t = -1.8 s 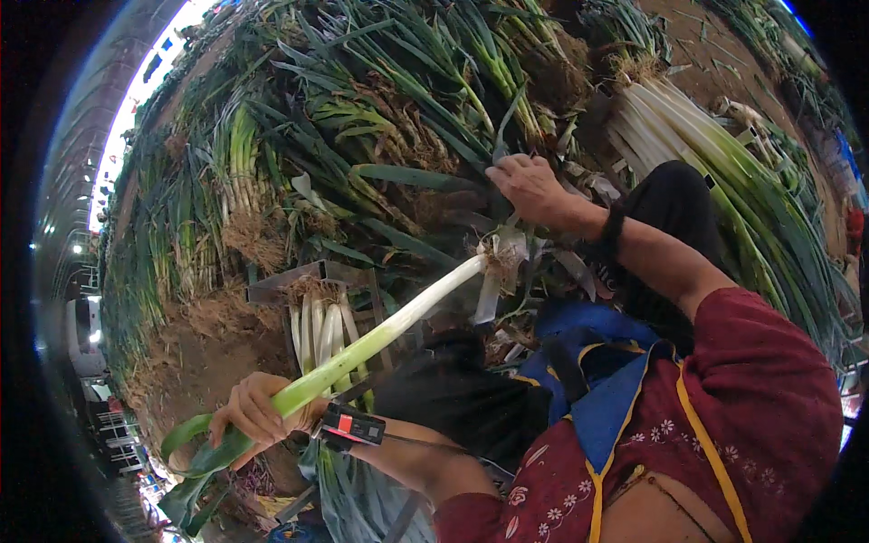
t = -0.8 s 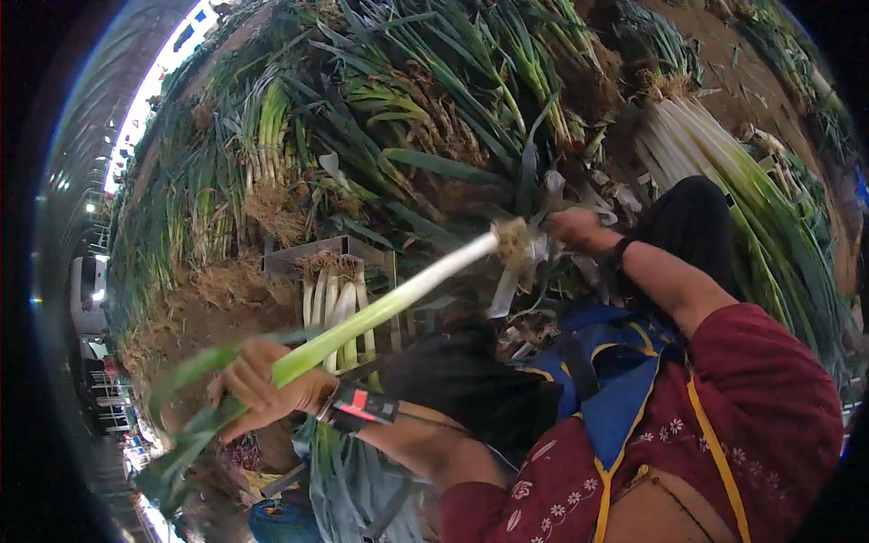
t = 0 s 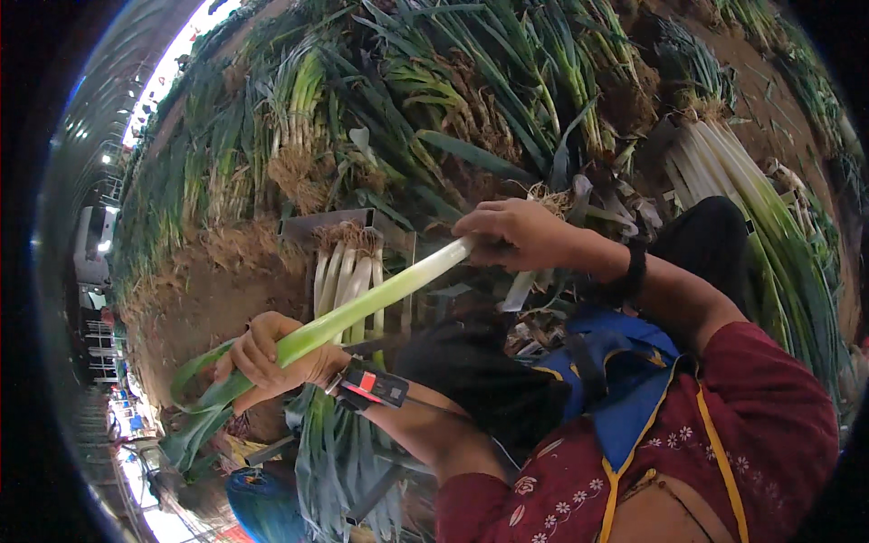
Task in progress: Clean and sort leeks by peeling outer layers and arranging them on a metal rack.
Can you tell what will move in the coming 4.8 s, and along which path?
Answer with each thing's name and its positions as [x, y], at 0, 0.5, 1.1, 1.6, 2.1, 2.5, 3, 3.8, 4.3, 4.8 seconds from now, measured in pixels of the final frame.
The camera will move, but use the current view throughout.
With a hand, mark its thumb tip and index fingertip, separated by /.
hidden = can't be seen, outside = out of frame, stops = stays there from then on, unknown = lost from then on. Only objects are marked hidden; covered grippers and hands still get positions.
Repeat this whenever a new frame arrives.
large leek with a long white stalk: [346, 315] [366, 335] [367, 331] [377, 382] [371, 417] [370, 432] [379, 429] [396, 435] [401, 430] [403, 433]
left hand: [234, 417]/[220, 380] [225, 405]/[213, 405] [225, 386]/[213, 387] [259, 505]/[239, 460] [273, 532]/[255, 509] [270, 537]/[268, 533] outside outside outside outside
right hand: [476, 261]/[460, 237] [498, 272]/[478, 253] [449, 265]/[439, 239] [476, 295]/[450, 278] [489, 219]/[484, 210] [458, 332]/[450, 319] [467, 339]/[461, 325] [480, 210]/[484, 223] [486, 291]/[472, 286] [494, 225]/[482, 223]

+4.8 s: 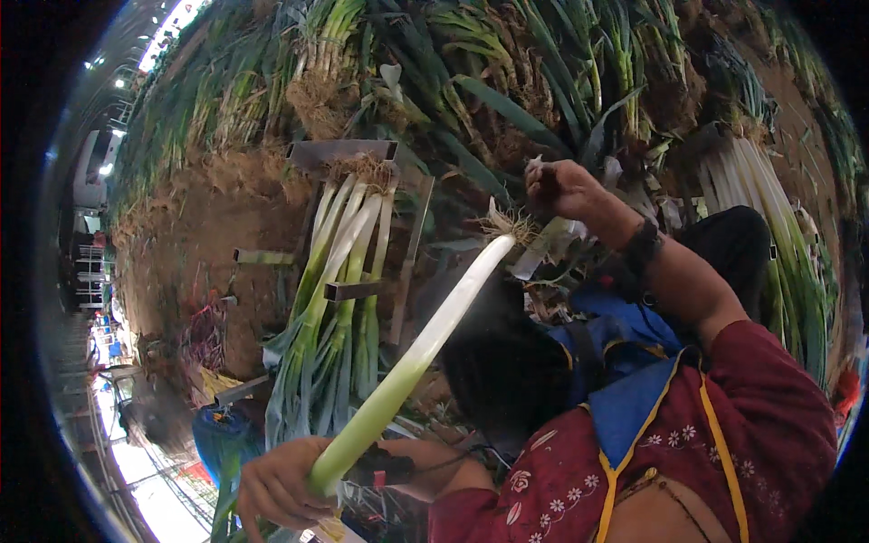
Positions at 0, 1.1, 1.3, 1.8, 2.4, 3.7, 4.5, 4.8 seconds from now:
large leek with a long white stalk: [391, 394] [297, 346] [320, 317] [352, 297] [292, 325] outside [537, 75] [540, 82]
bunch of peeled leeks: hidden hidden hidden hidden [317, 259] [333, 259] [265, 279] [124, 310]
left hand: [255, 520]/[265, 542] [241, 381]/[231, 340] [250, 341]/[251, 306] [284, 297]/[308, 284] [200, 448]/[203, 416] [354, 300]/[306, 267] [272, 310]/[243, 296] [148, 321]/[117, 321]
right hand: [523, 184]/[511, 180] [467, 250]/[440, 215] [428, 302]/[386, 251] [418, 268]/[384, 248] [611, 146]/[610, 131] [502, 56]/[505, 51] [558, 130]/[548, 127] [554, 114]/[541, 116]

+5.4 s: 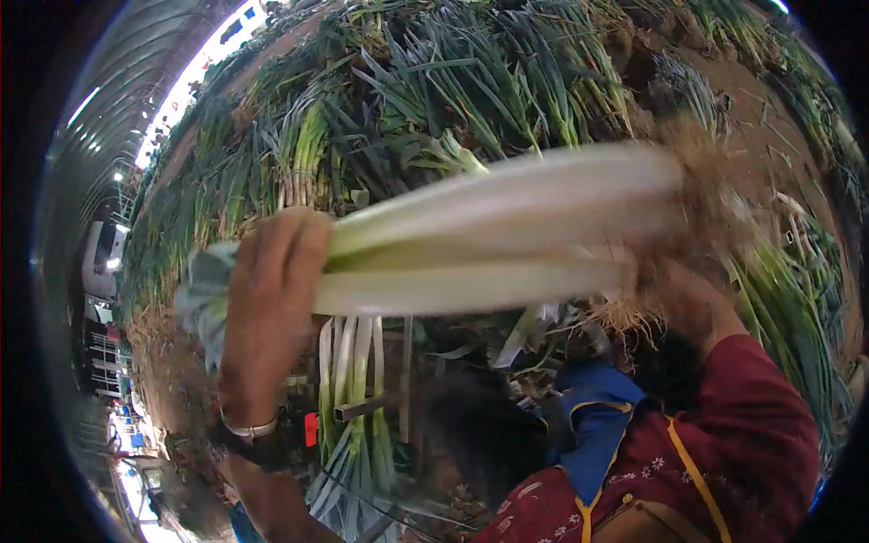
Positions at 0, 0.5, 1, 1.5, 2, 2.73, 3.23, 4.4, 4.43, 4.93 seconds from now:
large leek with a long white stalk: [468, 160] [499, 239] [469, 176] [486, 183] stops
bunch of peeled leeks: [367, 258] [441, 245] [429, 193] [462, 200] stops
bunch of three peeled leeks: [348, 373] [348, 373] [348, 373] [348, 373] [348, 373] [364, 399] [327, 402] [313, 387] [312, 388] [289, 430]
left hand: [315, 271]/[324, 215] [453, 244]/[477, 232] [433, 179]/[457, 170] [352, 268]/[344, 215] [337, 426]/[316, 410] [385, 442]/[368, 429] [343, 438]/[320, 425] [324, 416]/[294, 397] [324, 415]/[293, 394] [357, 445]/[291, 469]
right hand: [530, 204]/[531, 216] [522, 258]/[499, 260] [483, 228]/[471, 193] [502, 234]/[509, 205] [484, 221]/[480, 190] [394, 360]/[385, 352] [339, 369]/[333, 365] [324, 372]/[321, 373] [318, 376]/[315, 375] [282, 442]/[267, 428]

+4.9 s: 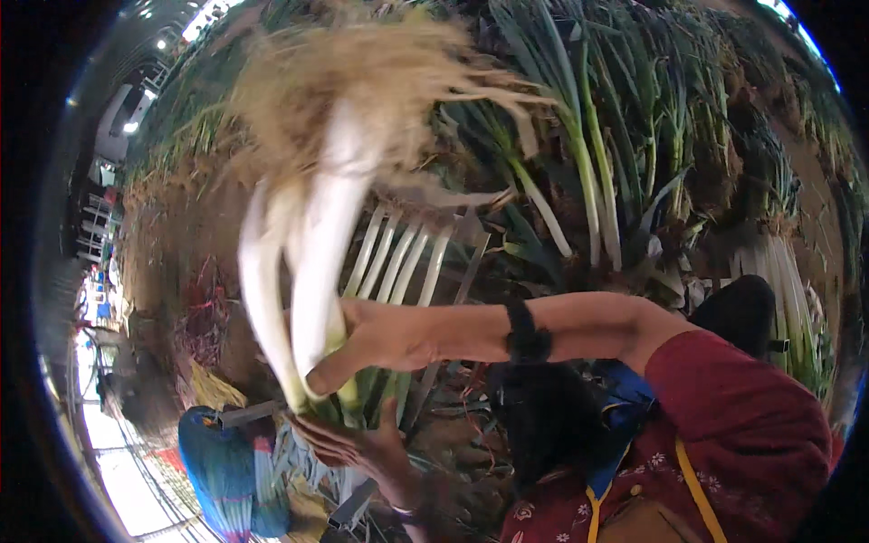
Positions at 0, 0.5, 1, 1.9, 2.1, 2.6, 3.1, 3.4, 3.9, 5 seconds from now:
bunch of three peeled leeks: [315, 367] [285, 371] [590, 57] [599, 159] [568, 161] stops
slender peeled leek: hidden hidden hidden [381, 344] [381, 344] [381, 344] [381, 344] [381, 344] [389, 331] [356, 340]
slender peeled leek: hidden hidden [409, 336] [409, 336] [409, 336] [404, 354] [402, 347] [397, 344] [372, 340] [372, 340]
left hand: [386, 395]/[292, 414] [289, 387]/[204, 407] [508, 22]/[581, 11] [375, 387]/[353, 374] [405, 382]/[385, 368] [422, 389]/[393, 370] [415, 386]/[398, 371] [410, 373]/[392, 358] [404, 351]/[394, 338] [390, 349]/[379, 328]
right hand: [314, 392]/[286, 360] [374, 408]/[294, 304] [664, 148]/[631, 104] [597, 168]/[586, 168] [473, 233]/[466, 225] [451, 276]/[434, 273] [457, 290]/[442, 283] [458, 289]/[443, 282] [443, 286]/[433, 274] [434, 290]/[423, 273]

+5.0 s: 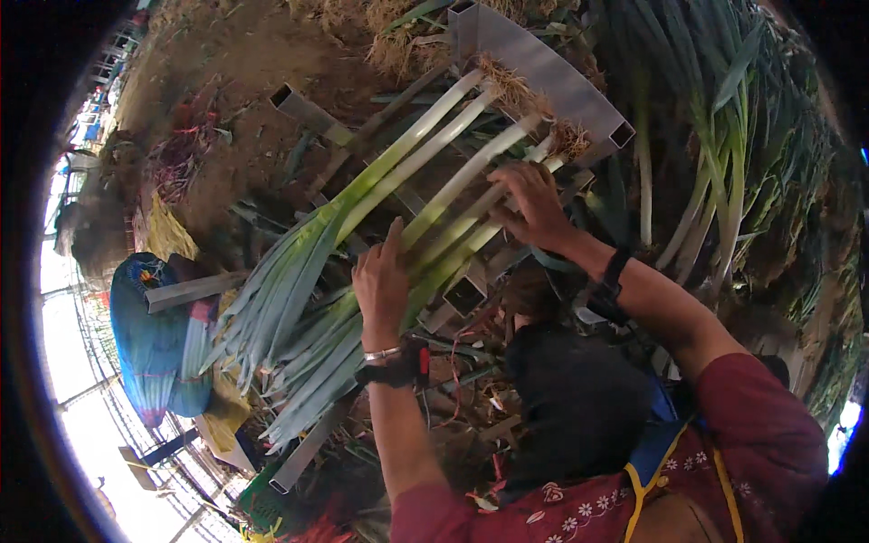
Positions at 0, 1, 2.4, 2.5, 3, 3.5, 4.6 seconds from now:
peeled leek with a thick stalk: [367, 205] [365, 203] [382, 236] [381, 235] [366, 250] [391, 229] [390, 247]
slender peeled leek: [411, 233] [411, 253] stops
left hand: [401, 258]/[398, 225] [348, 233]/[337, 207] [365, 266]/[355, 245] [359, 269]/[347, 249] [344, 292]/[331, 266] [379, 254]/[367, 229] [378, 270]/[364, 244]
right hand: [495, 209]/[492, 181] [482, 219]/[476, 184] [481, 213]/[476, 183] [483, 212]/[477, 183] [484, 211]/[479, 181] [480, 213]/[476, 182] [482, 189]/[469, 160]

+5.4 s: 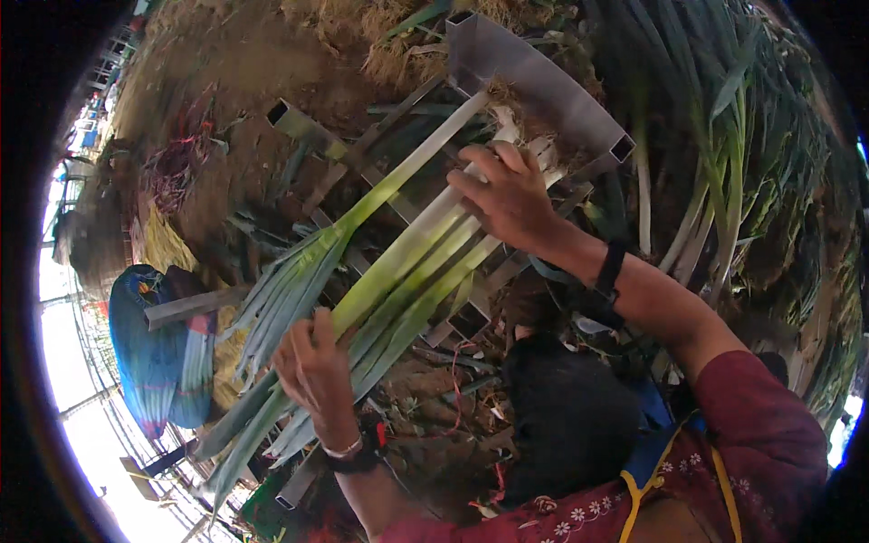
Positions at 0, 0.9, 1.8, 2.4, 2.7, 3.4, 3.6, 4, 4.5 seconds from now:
peeled leek with fanned leaves: [367, 205] [367, 205] [360, 209] [359, 207] [349, 216] [409, 236] [413, 237] [404, 224] [433, 220]
peeled leek with a thick stalk: [373, 285] [762, 153] [793, 194] [784, 194] [770, 195] hidden hidden hidden hidden
left hand: [335, 338]/[316, 313] [536, 84]/outside [346, 257]/[329, 222] [353, 231]/[332, 190] [347, 243]/[320, 203] [376, 274]/[378, 238] [381, 276]/[380, 241] [381, 256]/[374, 231] [406, 246]/[397, 233]
right hand: [468, 201]/[453, 174] [618, 233]/[633, 148] [779, 198]/[779, 205] [758, 150]/[766, 134] [527, 182]/[511, 160] [467, 205]/[454, 178] [465, 199]/[454, 174] [453, 189]/[442, 164] [447, 208]/[443, 183]

